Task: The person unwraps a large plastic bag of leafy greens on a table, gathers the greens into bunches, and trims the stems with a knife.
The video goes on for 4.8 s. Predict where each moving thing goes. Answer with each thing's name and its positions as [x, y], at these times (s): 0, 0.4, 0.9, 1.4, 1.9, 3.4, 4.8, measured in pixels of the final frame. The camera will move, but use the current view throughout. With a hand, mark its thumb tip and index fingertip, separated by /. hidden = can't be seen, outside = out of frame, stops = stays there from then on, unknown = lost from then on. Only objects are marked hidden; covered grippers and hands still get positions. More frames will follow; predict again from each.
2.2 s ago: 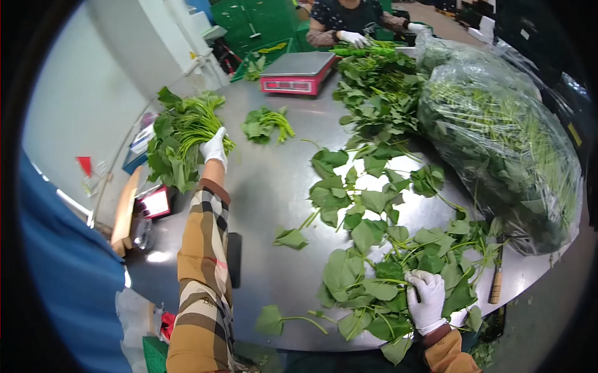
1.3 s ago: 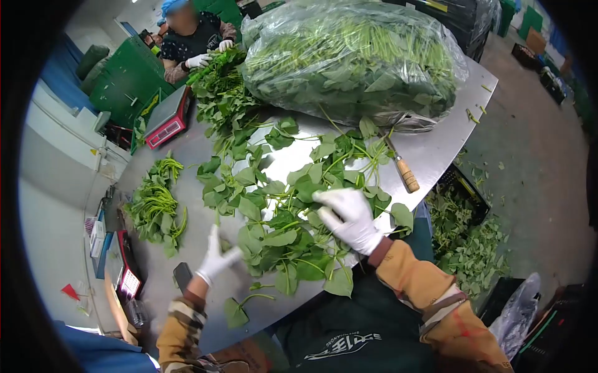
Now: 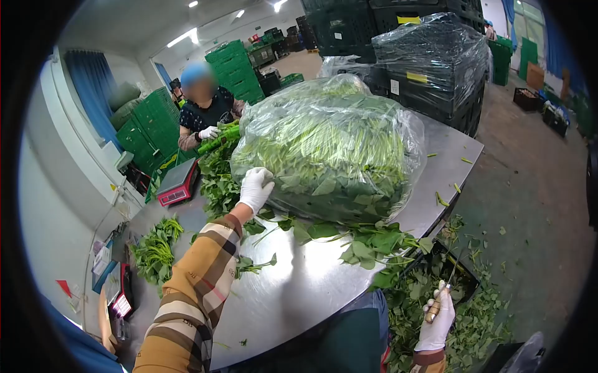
wooden-handled knife: [441, 294] [435, 299] [425, 295] [405, 290] [362, 279] [429, 45] hidden
large clear plastic bag: [329, 157] [332, 162] [327, 161] [321, 169] [310, 182] [275, 143] [343, 254]
large bale of leafy greens: [329, 160] [333, 164] [330, 164] [325, 169] [320, 182] [314, 180] [314, 180]
left hand: [269, 183]/[268, 174] [263, 175]/[262, 174] [269, 197]/[267, 194] [297, 235]/[295, 231] [298, 243]/[296, 239] [183, 234]/[164, 211] [227, 203]/[239, 206]
right hand: [446, 290]/[442, 283] [441, 296]/[436, 287] [426, 293]/[423, 286] [410, 285]/[410, 276] [366, 301]/[369, 289] [419, 25]/[414, 36] [468, 182]/[468, 187]

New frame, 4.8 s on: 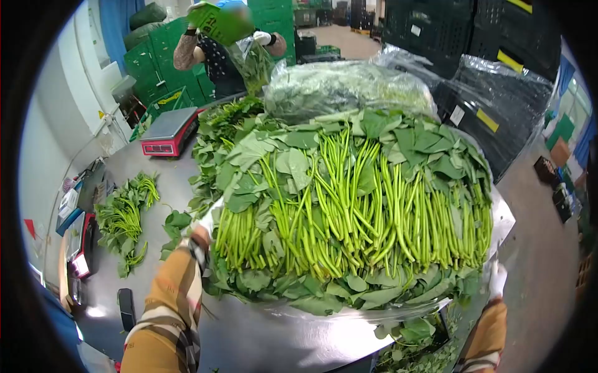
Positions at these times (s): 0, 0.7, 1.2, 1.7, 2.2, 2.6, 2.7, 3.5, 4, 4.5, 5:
wooden-handled knife: hidden [515, 334] [243, 343] [209, 323] [206, 330] [204, 331] [205, 332] [243, 331] [235, 346] stops
left hand: [222, 196]/[237, 202] [255, 296]/[246, 277] [195, 342]/[188, 330] [154, 354]/[138, 339] [176, 359]/[161, 342] [175, 359]/[162, 342] [176, 360]/[163, 343] [223, 361]/[224, 343] [259, 250]/[211, 212] [269, 240]/[228, 209] [243, 229]/[219, 197]
right hand: [495, 261]/[491, 264] [512, 331]/[518, 321] [251, 363]/[248, 350] [211, 345]/[216, 329] [210, 350]/[212, 334] [210, 350]/[211, 337] [210, 351]/[211, 337] [247, 352]/[249, 338] [244, 365]/[244, 357] stops

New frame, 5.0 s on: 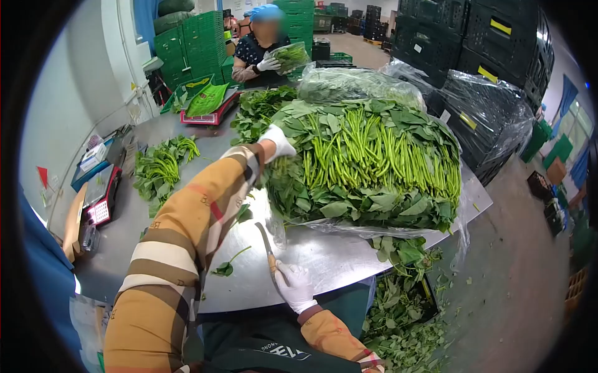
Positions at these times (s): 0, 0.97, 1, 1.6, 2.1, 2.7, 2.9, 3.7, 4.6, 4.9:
large bunch of long-stemmed greens: [290, 140] [283, 125] [284, 124] [293, 125] [280, 126] [257, 121] [258, 118] [266, 138] [260, 121] [223, 107]
left hand: [295, 155]/[277, 138] [281, 126]/[279, 129] [281, 126]/[279, 129] [292, 114]/[300, 130] [261, 127]/[261, 131] [236, 131]/[245, 134] [233, 130]/[244, 133] [250, 149]/[268, 150] [246, 139]/[264, 136] [216, 131]/[228, 123]
right hand: [278, 272]/[279, 265] [302, 136]/[306, 148] [301, 137]/[305, 148] [295, 138]/[299, 147] [297, 144]/[301, 137] [265, 152]/[276, 151] [273, 146]/[276, 151] [297, 156]/[304, 155] [272, 169]/[273, 154] [288, 176]/[291, 162]

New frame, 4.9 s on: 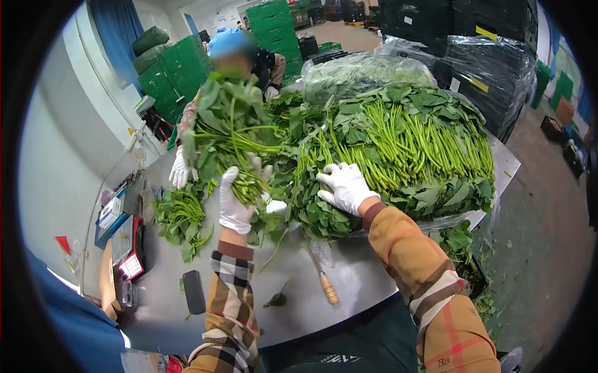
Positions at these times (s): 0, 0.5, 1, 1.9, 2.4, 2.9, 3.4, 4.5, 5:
wooden-handled knife: [322, 276] [322, 276] [322, 276] [322, 276] [322, 276] [322, 276] [322, 276] [429, 267] [436, 290]
large bunch of long-stemmed greens: [234, 140] [243, 201] [274, 258] [275, 271] [282, 268] [260, 308] [269, 302] [339, 308] [384, 325]
left hand: [233, 169]/[244, 155] [250, 264]/[261, 250] [288, 313]/[280, 294] [286, 325]/[285, 317] [284, 336]/[282, 317] [284, 343]/[308, 328] [288, 328]/[307, 310] [366, 295]/[372, 277] [421, 307]/[426, 292]
right hand: [323, 193]/[322, 177] [283, 238]/[284, 206] [269, 311]/[273, 295] [285, 332]/[283, 312] [289, 327]/[283, 304] [292, 363]/[283, 346] [295, 316]/[296, 321] [422, 298]/[424, 284] [440, 304]/[446, 296]

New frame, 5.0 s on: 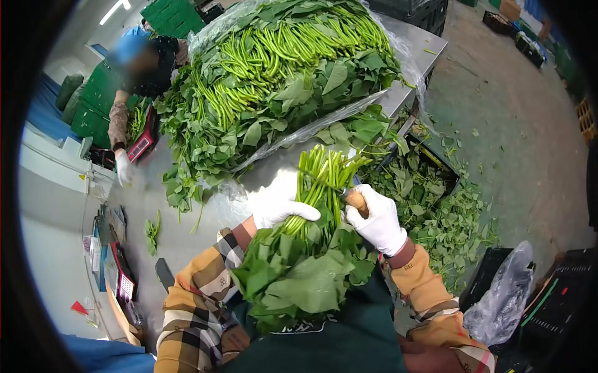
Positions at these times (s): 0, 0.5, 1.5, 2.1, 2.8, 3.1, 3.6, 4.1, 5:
wooden-handled knife: [340, 191] [378, 198] [422, 221] [324, 186] [242, 208] stops
large bunch of long-stemmed greens: [306, 247] [338, 255] [331, 254] [164, 184] [180, 220] stops
handful of leafy stems: hidden hidden hidden hidden hidden [172, 218] [177, 243] [189, 269] [186, 264]
left hand: [317, 215]/[328, 197] [367, 225]/[378, 218] [356, 217]/[346, 202] [189, 220]/[189, 178] [252, 265]/[241, 258] [251, 268]/[240, 261] [198, 269]/[195, 258] [213, 269]/[217, 263] [203, 264]/[207, 257]
right hand: [350, 207]/[354, 195] [386, 209]/[395, 203] [425, 237]/[430, 233] [341, 202]/[345, 193] [224, 231]/[221, 223] [191, 229]/[190, 224] [209, 258]/[206, 253] [204, 211]/[202, 200] [213, 227]/[214, 224]

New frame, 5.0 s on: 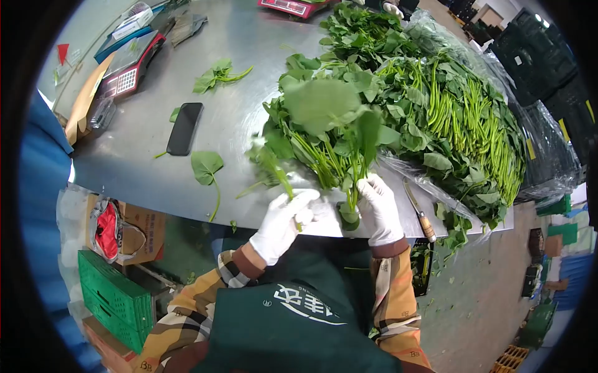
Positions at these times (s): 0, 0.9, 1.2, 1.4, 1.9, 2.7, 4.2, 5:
handful of leafy stems: [276, 168] [303, 161] [284, 160] [295, 163] [221, 143] [224, 180] [195, 180] [223, 179]
left hand: [305, 195]/[313, 193] [328, 206]/[329, 192] [307, 194]/[318, 190] [315, 204]/[325, 199] [274, 176]/[278, 172] [283, 187]/[297, 187] [257, 185]/[263, 180] [278, 195]/[285, 189]
right hand: [360, 183]/[357, 179] [347, 220]/[345, 212] [391, 208]/[387, 205] [350, 217]/[343, 211] [330, 200]/[328, 196] [344, 188]/[339, 183] [342, 176]/[338, 170] [338, 201]/[336, 191]

